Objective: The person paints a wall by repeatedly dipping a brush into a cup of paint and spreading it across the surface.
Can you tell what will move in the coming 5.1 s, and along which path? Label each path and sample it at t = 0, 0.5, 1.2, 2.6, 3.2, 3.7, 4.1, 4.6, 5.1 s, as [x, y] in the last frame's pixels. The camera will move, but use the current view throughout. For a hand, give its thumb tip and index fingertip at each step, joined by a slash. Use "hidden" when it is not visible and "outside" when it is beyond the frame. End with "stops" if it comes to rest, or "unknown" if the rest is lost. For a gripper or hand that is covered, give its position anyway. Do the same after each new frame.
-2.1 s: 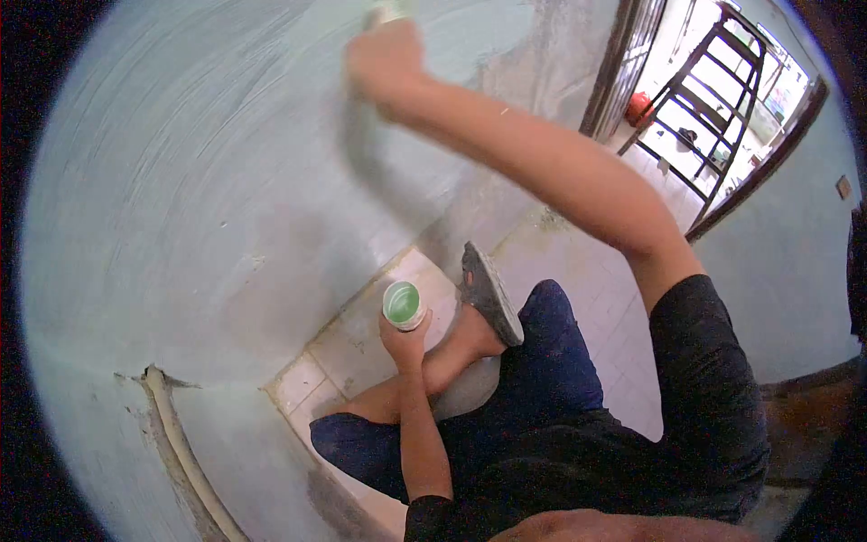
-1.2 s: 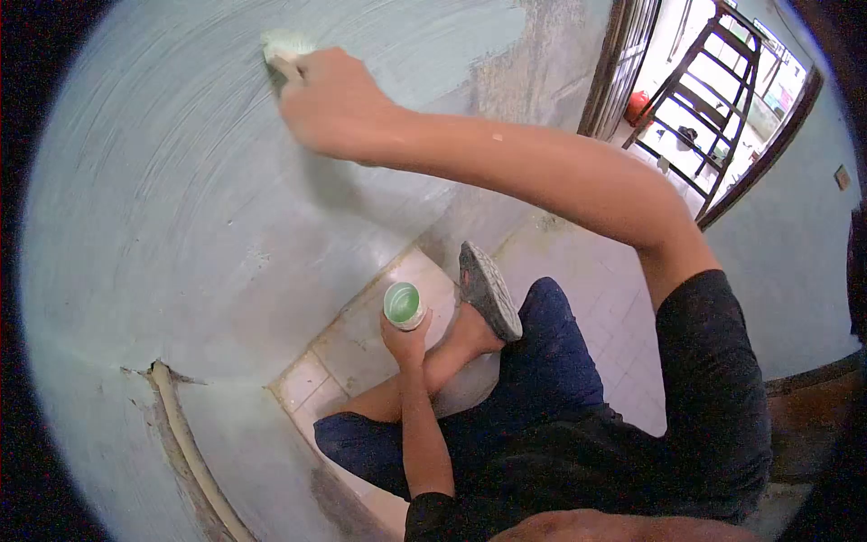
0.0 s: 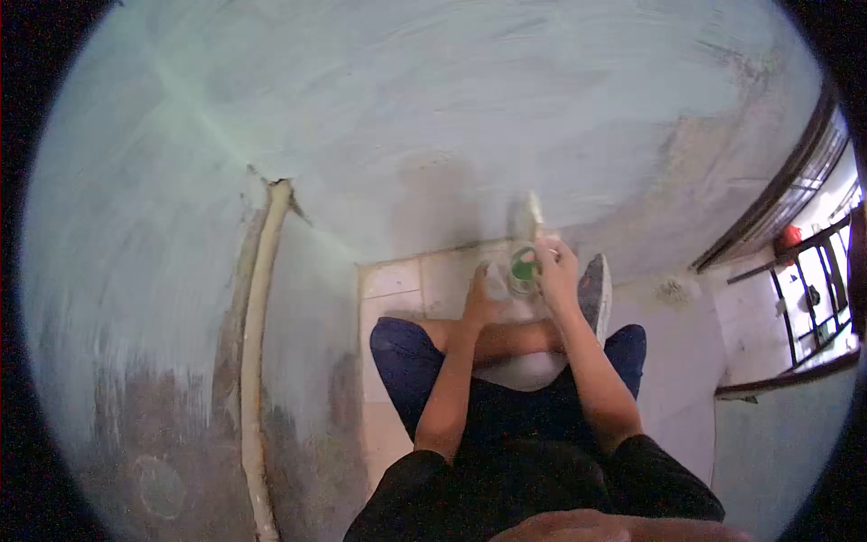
plastic cup of green paint: [519, 271] [527, 274] [519, 270] [458, 336] [459, 344] [450, 346] [438, 351] stops
paintbrush with red-tipped handle: [536, 225] [562, 254] [564, 248] [526, 286] [532, 328] [488, 352] [453, 358] stops
left hand: [513, 300]/[486, 262] [537, 302]/[513, 265] [528, 291]/[505, 259] [474, 361]/[432, 326] [483, 362]/[443, 330] [469, 365]/[428, 334] [444, 349]/[406, 332] [442, 348]/[410, 328] [445, 350]/[416, 330]
right hand: [537, 242]/[535, 245] [562, 269]/[557, 280] [576, 268]/[573, 267] [548, 277]/[536, 274] [550, 305]/[552, 307] [483, 345]/[502, 339] [436, 363]/[453, 349] [440, 360]/[450, 350] [445, 361]/[452, 347]

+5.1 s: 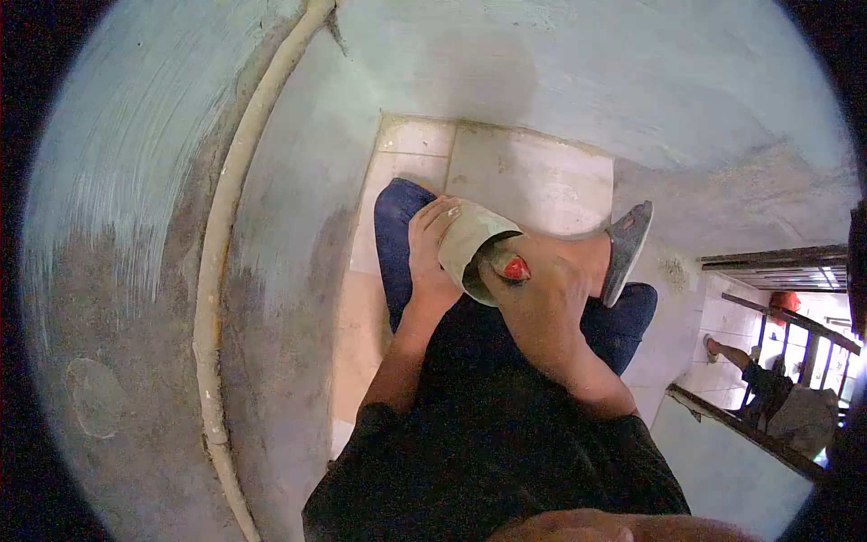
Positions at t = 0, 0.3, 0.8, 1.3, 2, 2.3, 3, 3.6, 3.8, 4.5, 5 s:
plastic cup of green paint: [475, 248] [478, 244] [497, 238] [519, 230] [540, 243] [534, 235] [529, 227] [549, 205] [554, 199] [587, 211] [603, 210]
paintbrush with red-tipped handle: [504, 260] [513, 268] [561, 257] [588, 248] [602, 256] [595, 254] [599, 247] [619, 233] [617, 229] [649, 234] [669, 223]
left hand: [478, 244]/[454, 210] [485, 244]/[454, 206] [511, 257]/[477, 206] [536, 261]/[506, 203] [550, 274]/[533, 219] [545, 262]/[517, 212] [545, 262]/[515, 208] [559, 239]/[536, 188] [568, 235]/[543, 181] [587, 237]/[576, 190] [606, 240]/[593, 190]
right hand: [487, 264]/[503, 249] [497, 271]/[516, 256] [567, 262]/[584, 256] [619, 253]/[623, 254] [604, 268]/[625, 274] [604, 259]/[622, 266] [624, 253]/[635, 264] [657, 263]/[656, 251] [648, 269]/[642, 258] [658, 263]/[644, 244] [673, 250]/[662, 231]

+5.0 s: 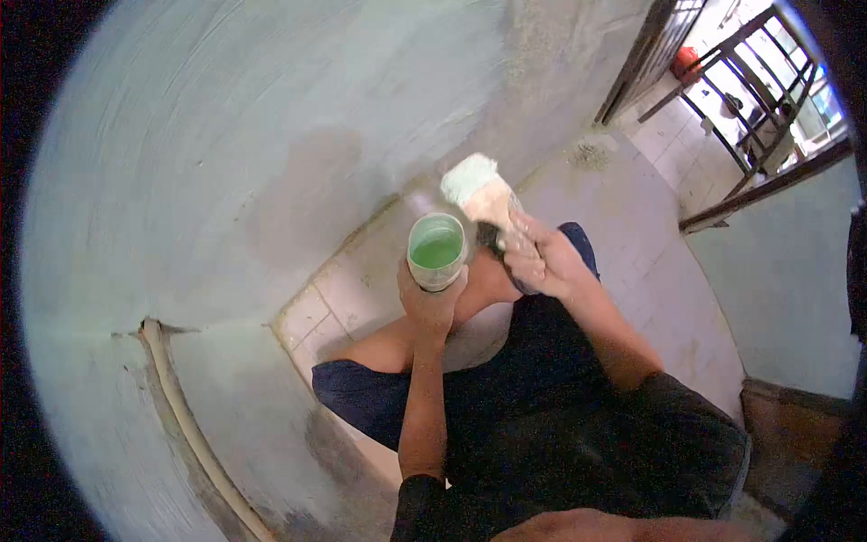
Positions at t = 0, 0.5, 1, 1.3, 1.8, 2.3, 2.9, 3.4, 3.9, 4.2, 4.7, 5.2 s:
plastic cup of green paint: [438, 252] [443, 223] [422, 231] [423, 233] [418, 233] [406, 238] [397, 245] [389, 248] [371, 244] [368, 229] [329, 136] [421, 173]
paintbrush with red-tipped handle: [489, 202] [546, 95] [488, 122] [529, 107] [488, 136] [486, 120] [520, 90] [455, 160] [454, 145] [581, 126] [626, 104] [584, 115]
left hand: [465, 270]/[415, 247] [477, 233]/[431, 211] [459, 237]/[419, 222] [461, 237]/[420, 222] [461, 236]/[421, 220] [445, 239]/[407, 230] [433, 245]/[392, 235] [424, 246]/[383, 237] [417, 242]/[377, 233] [427, 227]/[365, 209] [417, 156]/[324, 116] [467, 195]/[431, 172]
right hand: [517, 219]/[493, 215] [541, 103]/[537, 94] [489, 137]/[489, 125] [520, 115]/[522, 105] [494, 147]/[488, 138] [475, 128]/[470, 130] [513, 102]/[511, 97] [459, 170]/[452, 170] [454, 160]/[442, 147] [584, 133]/[568, 124] [633, 114]/[622, 113] [594, 126]/[578, 118]

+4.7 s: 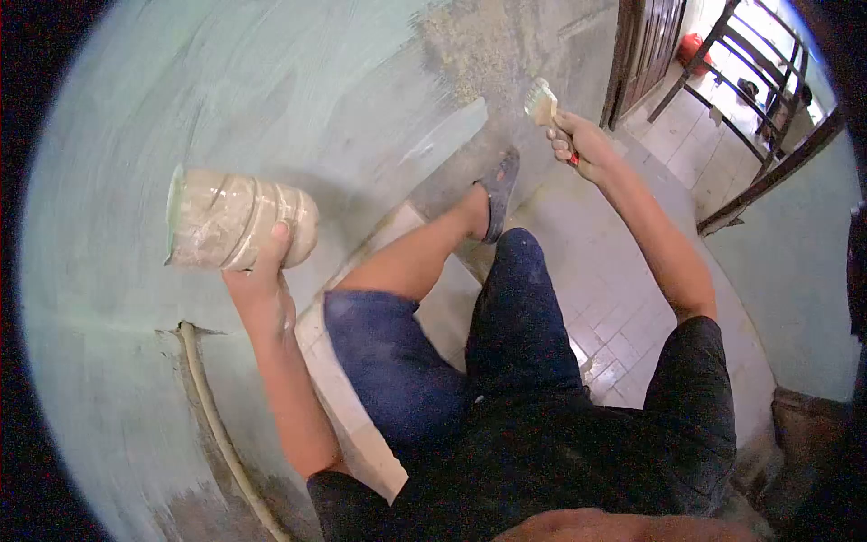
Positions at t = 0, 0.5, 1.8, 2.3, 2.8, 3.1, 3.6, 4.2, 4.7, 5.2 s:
plastic cup of green paint: [240, 221] [357, 213] [398, 230] [386, 242] [391, 243] stops
paintbrush with red-tipped handle: [546, 112] [506, 135] [451, 116] [499, 79] [445, 138] [512, 76] [450, 126] [420, 116] [454, 72] [495, 52]
left hand: [274, 226]/[245, 205] [392, 226]/[368, 210] [425, 234]/[398, 218] [418, 246]/[386, 226] [421, 250]/[395, 231] [418, 253]/[391, 232] [421, 252]/[391, 230] [424, 256]/[400, 231] stops
right hand: [556, 121]/[543, 123] [515, 143]/[503, 138] [448, 132]/[453, 126] [494, 88]/[492, 90] [449, 147]/[454, 145] [500, 87]/[512, 78] [451, 146]/[453, 137] [427, 132]/[428, 126] [448, 84]/[452, 96] [491, 66]/[493, 71]

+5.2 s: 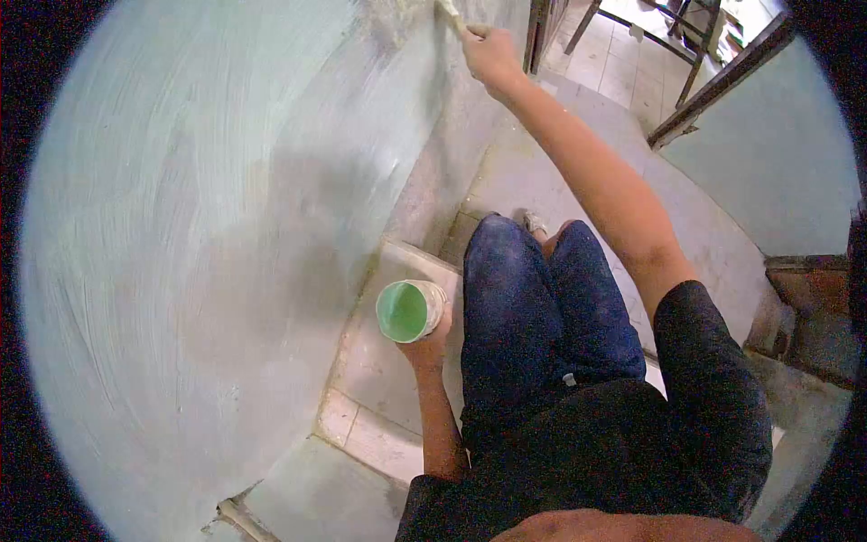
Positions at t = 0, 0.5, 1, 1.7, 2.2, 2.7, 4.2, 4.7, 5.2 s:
plastic cup of green paint: [410, 310] [407, 321] [391, 353] [389, 321] [427, 317] [476, 263] [442, 233] [470, 216] [536, 280]
paintbrush with red-tipped handle: [454, 19] [422, 144] [379, 244] [555, 89] [559, 90] [579, 171] [419, 138] [529, 5] [411, 169]
left hand: [447, 307]/[408, 291] [442, 314]/[402, 300] [423, 343]/[378, 342] [432, 313]/[374, 302] [478, 319]/[441, 290] [515, 269]/[481, 238] [478, 236]/[435, 231] [503, 216]/[458, 215] [570, 251]/[526, 262]
right hand: [454, 38]/[453, 45] [432, 165]/[433, 169] [395, 262]/[388, 254] [564, 102]/[557, 115] [569, 106]/[563, 118] [584, 183]/[576, 196] [447, 144]/[433, 140] [548, 16]/[536, 19] [449, 168]/[444, 176]

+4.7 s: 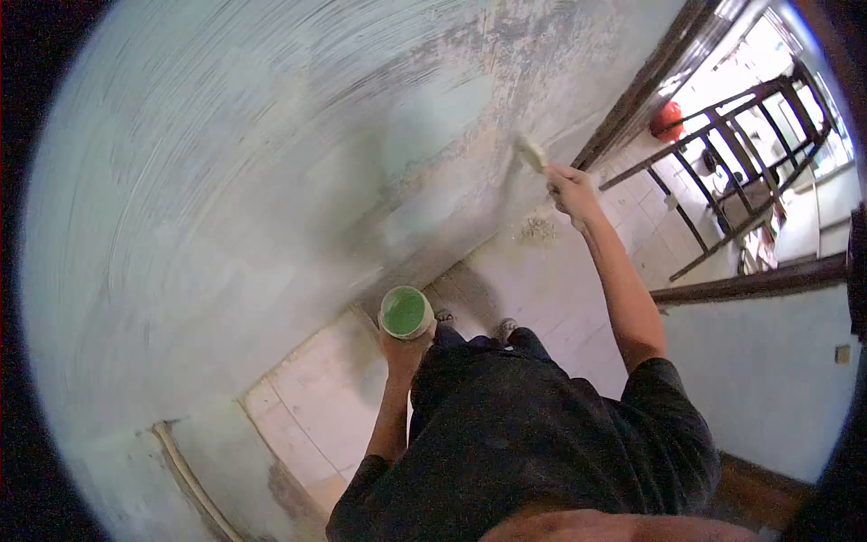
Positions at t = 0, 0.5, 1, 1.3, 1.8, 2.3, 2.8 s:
plastic cup of green paint: [406, 313] [427, 380] [407, 399] [397, 402] [412, 384] [405, 386] [403, 387]
paintbrush with red-tipped handle: [535, 157] [371, 277] [505, 171] [417, 204] [485, 170] [341, 257] [518, 135]
left hand: [430, 323]/[399, 309] [461, 371]/[427, 364] [441, 400]/[409, 387] [428, 407]/[397, 392] [445, 389]/[412, 374] [440, 388]/[409, 375] [434, 391]/[403, 377]
right hand: [544, 175]/[536, 171] [395, 287]/[393, 287] [508, 182]/[500, 179] [407, 226]/[410, 245] [497, 182]/[485, 180] [356, 285]/[356, 288] [526, 145]/[512, 140]

